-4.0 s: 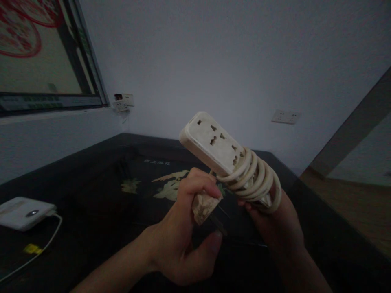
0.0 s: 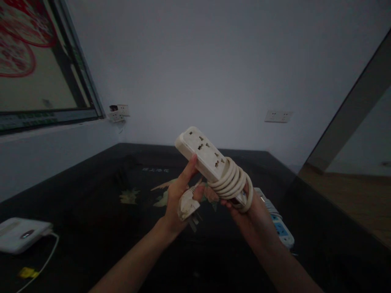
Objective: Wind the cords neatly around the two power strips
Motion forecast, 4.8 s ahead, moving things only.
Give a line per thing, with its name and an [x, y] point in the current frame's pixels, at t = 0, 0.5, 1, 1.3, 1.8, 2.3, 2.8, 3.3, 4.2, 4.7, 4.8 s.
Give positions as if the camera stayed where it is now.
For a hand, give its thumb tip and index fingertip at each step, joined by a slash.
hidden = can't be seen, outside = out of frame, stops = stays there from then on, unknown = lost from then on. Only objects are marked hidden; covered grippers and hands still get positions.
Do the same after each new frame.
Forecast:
right hand: [236, 175]/[226, 179] [231, 178]/[226, 179] [240, 175]/[233, 177] [236, 177]/[230, 178] [235, 178]/[229, 176] [236, 174]/[230, 168] [239, 175]/[237, 174] [239, 181]/[241, 175] [228, 198]/[240, 185] [220, 196]/[234, 182] [222, 193]/[234, 181]

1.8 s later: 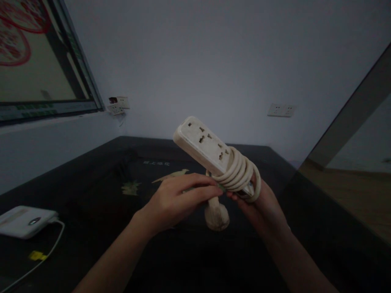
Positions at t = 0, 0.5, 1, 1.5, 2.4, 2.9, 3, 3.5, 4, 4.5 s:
cream power strip with wound cord: [219, 160] [217, 165] [219, 162] [221, 160] [221, 164] [214, 164] [214, 164] [212, 166] [210, 168] [212, 170]
left hand: [208, 194]/[220, 194] [210, 210]/[217, 201] [217, 192]/[211, 171] [206, 175]/[203, 160] [199, 180]/[199, 161] [194, 173]/[197, 157] [195, 172]/[198, 158] [199, 166]/[199, 159] [197, 166]/[198, 162] [198, 167]/[202, 162]
right hand: [236, 170]/[230, 169] [237, 167]/[231, 161] [240, 168]/[238, 167] [239, 174]/[242, 168] [228, 190]/[241, 177] [220, 188]/[235, 174] [222, 186]/[234, 174] [223, 178]/[229, 172] [220, 182]/[226, 175] [217, 182]/[225, 176]

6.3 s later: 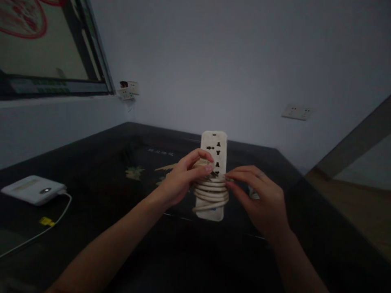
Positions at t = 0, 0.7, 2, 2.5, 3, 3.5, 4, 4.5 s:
cream power strip with wound cord: [212, 177] [213, 190] [227, 186] [233, 175] [226, 167] [222, 166] [221, 167] [220, 171]
left hand: [214, 167]/[209, 162] [221, 180]/[219, 177] [217, 165]/[220, 163] [238, 198]/[229, 168] [223, 188]/[221, 160] [218, 184]/[216, 157] [217, 184]/[215, 158] [217, 189]/[211, 161]
right hand: [230, 180]/[227, 178] [220, 189]/[220, 188] [224, 175]/[223, 167] [232, 172]/[232, 161] [232, 180]/[232, 174] [225, 178]/[225, 175] [226, 177]/[224, 175] [232, 170]/[229, 170]

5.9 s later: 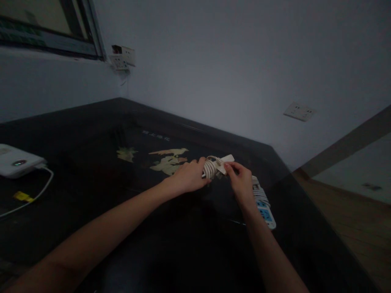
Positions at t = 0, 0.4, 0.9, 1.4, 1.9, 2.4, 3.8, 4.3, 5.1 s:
cream power strip with wound cord: [214, 167] [215, 163] [214, 169] [213, 173] [212, 172] [211, 175] [212, 180] [211, 177] [204, 172]
left hand: [210, 181]/[206, 163] [213, 176]/[208, 159] [211, 181]/[210, 160] [210, 188]/[206, 169] [211, 186]/[208, 165] [210, 187]/[208, 169] [211, 193]/[211, 174] [211, 185]/[208, 170] [206, 181]/[201, 170]
right hand: [225, 163]/[222, 164] [226, 162]/[223, 163] [226, 162]/[223, 165] [224, 162]/[222, 167] [226, 164]/[222, 166] [223, 166]/[220, 169] [217, 175]/[215, 176] [221, 176]/[217, 175] [213, 165]/[209, 165]

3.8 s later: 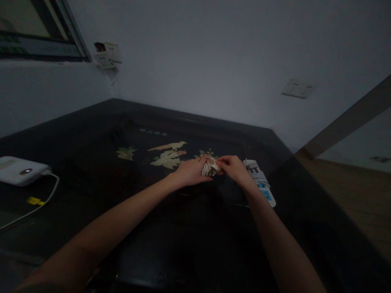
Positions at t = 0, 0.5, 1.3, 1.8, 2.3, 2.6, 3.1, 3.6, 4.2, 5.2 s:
cream power strip with wound cord: [210, 168] [209, 166] [202, 162] [201, 160] [202, 160] [199, 160] [197, 167] stops
left hand: [210, 180]/[208, 163] [210, 173]/[206, 159] [204, 170]/[199, 160] [203, 167]/[201, 153] [203, 166]/[204, 146] [202, 162]/[202, 145] [200, 171]/[207, 157] [199, 170]/[201, 159] [198, 168]/[200, 160] [201, 171]/[202, 159]
right hand: [215, 163]/[212, 164] [218, 163]/[215, 163] [210, 153]/[207, 154] [208, 150]/[203, 151] [210, 150]/[205, 149] [204, 154]/[201, 146] [203, 161]/[201, 156] [205, 163]/[202, 158] [202, 164]/[200, 158] [201, 166]/[202, 161]

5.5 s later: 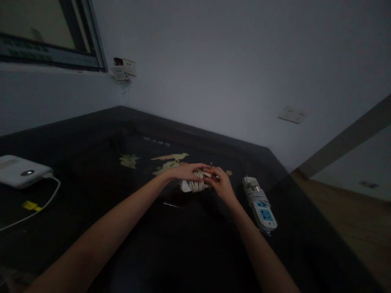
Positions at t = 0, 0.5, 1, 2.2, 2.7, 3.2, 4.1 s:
cream power strip with wound cord: [198, 181] [197, 182] [198, 183] [199, 186] [197, 188] [198, 190] [199, 191]
left hand: [204, 181]/[212, 169] [211, 177]/[211, 174] [209, 174]/[207, 172] [208, 174]/[205, 174] [208, 174]/[207, 176] [209, 175]/[207, 171] [209, 176]/[207, 176]
right hand: [205, 178]/[205, 174] [207, 180]/[206, 173] [207, 188]/[205, 186] [207, 188]/[206, 187] [207, 187]/[205, 186] [208, 186]/[206, 185] [207, 184]/[207, 173]

